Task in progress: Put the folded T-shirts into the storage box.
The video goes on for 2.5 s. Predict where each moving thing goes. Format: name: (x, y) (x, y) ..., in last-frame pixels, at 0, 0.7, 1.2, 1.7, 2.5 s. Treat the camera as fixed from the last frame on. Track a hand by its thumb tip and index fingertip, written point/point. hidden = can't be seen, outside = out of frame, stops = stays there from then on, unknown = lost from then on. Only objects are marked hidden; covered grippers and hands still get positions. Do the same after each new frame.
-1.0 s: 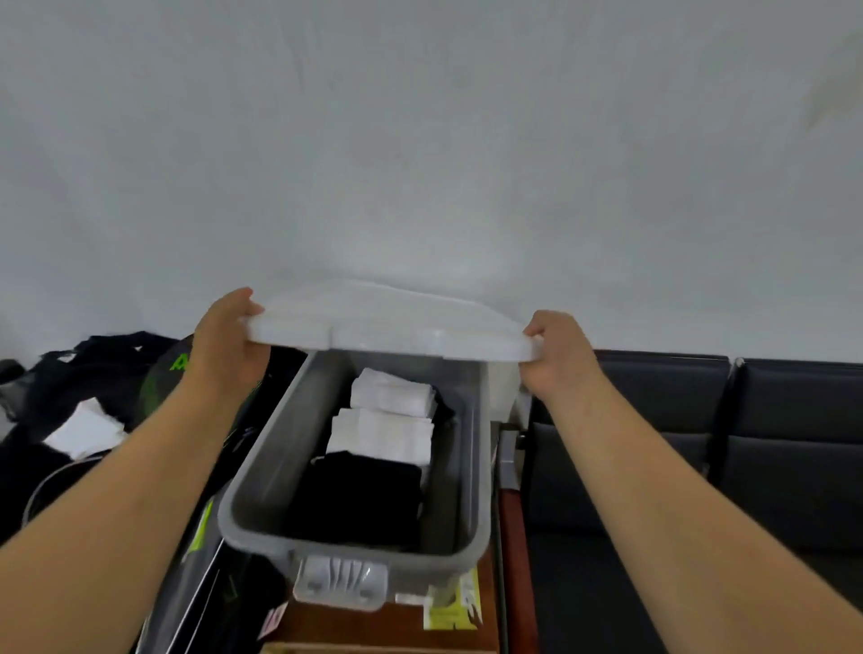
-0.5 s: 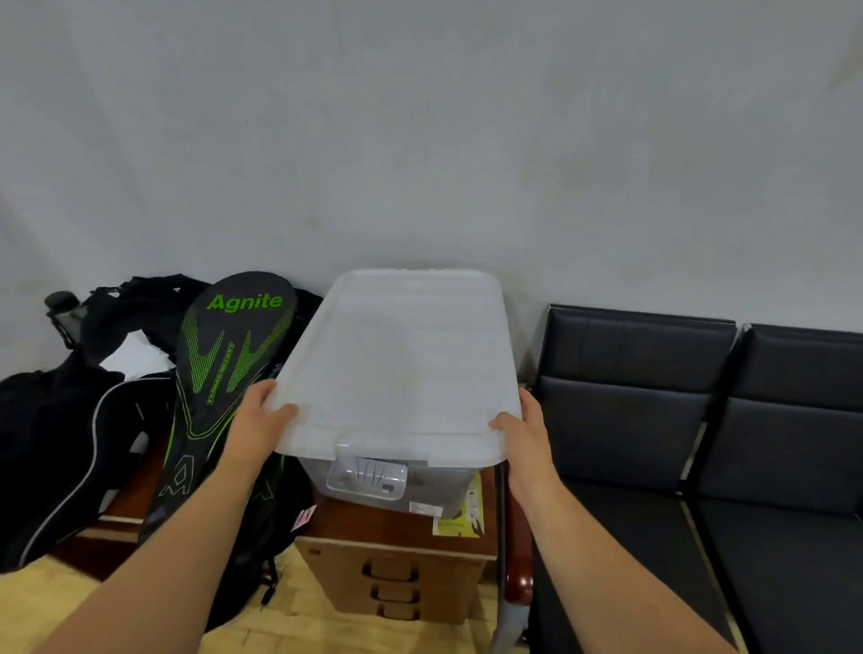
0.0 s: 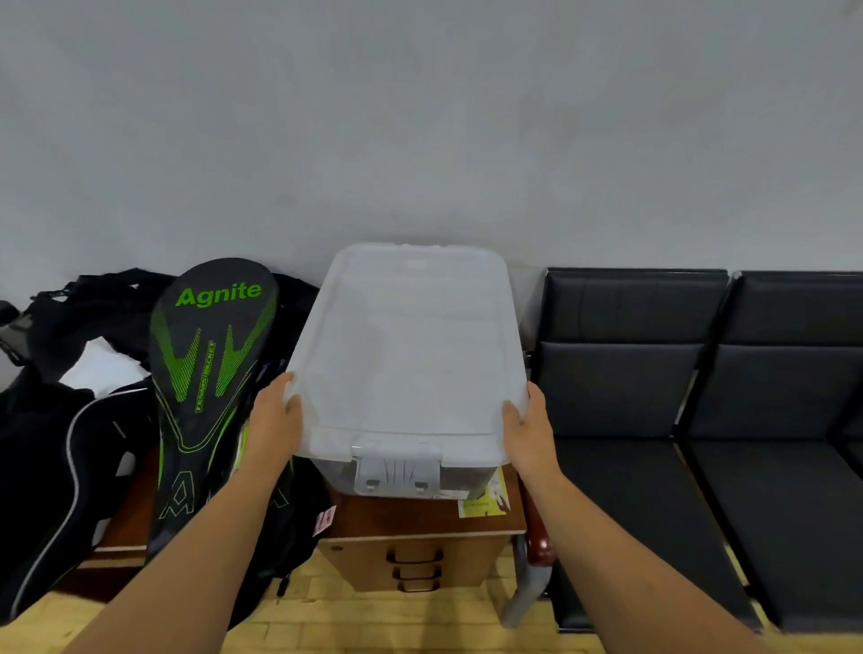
left hand: (294, 395)/(289, 372) (359, 396)/(368, 373) (373, 391)/(375, 377) (388, 323)/(372, 309) (397, 280)/(386, 264)
right hand: (508, 401)/(520, 381) (409, 471)/(420, 436) (414, 430)/(421, 437) (454, 310)/(459, 312) (424, 255)/(439, 255)

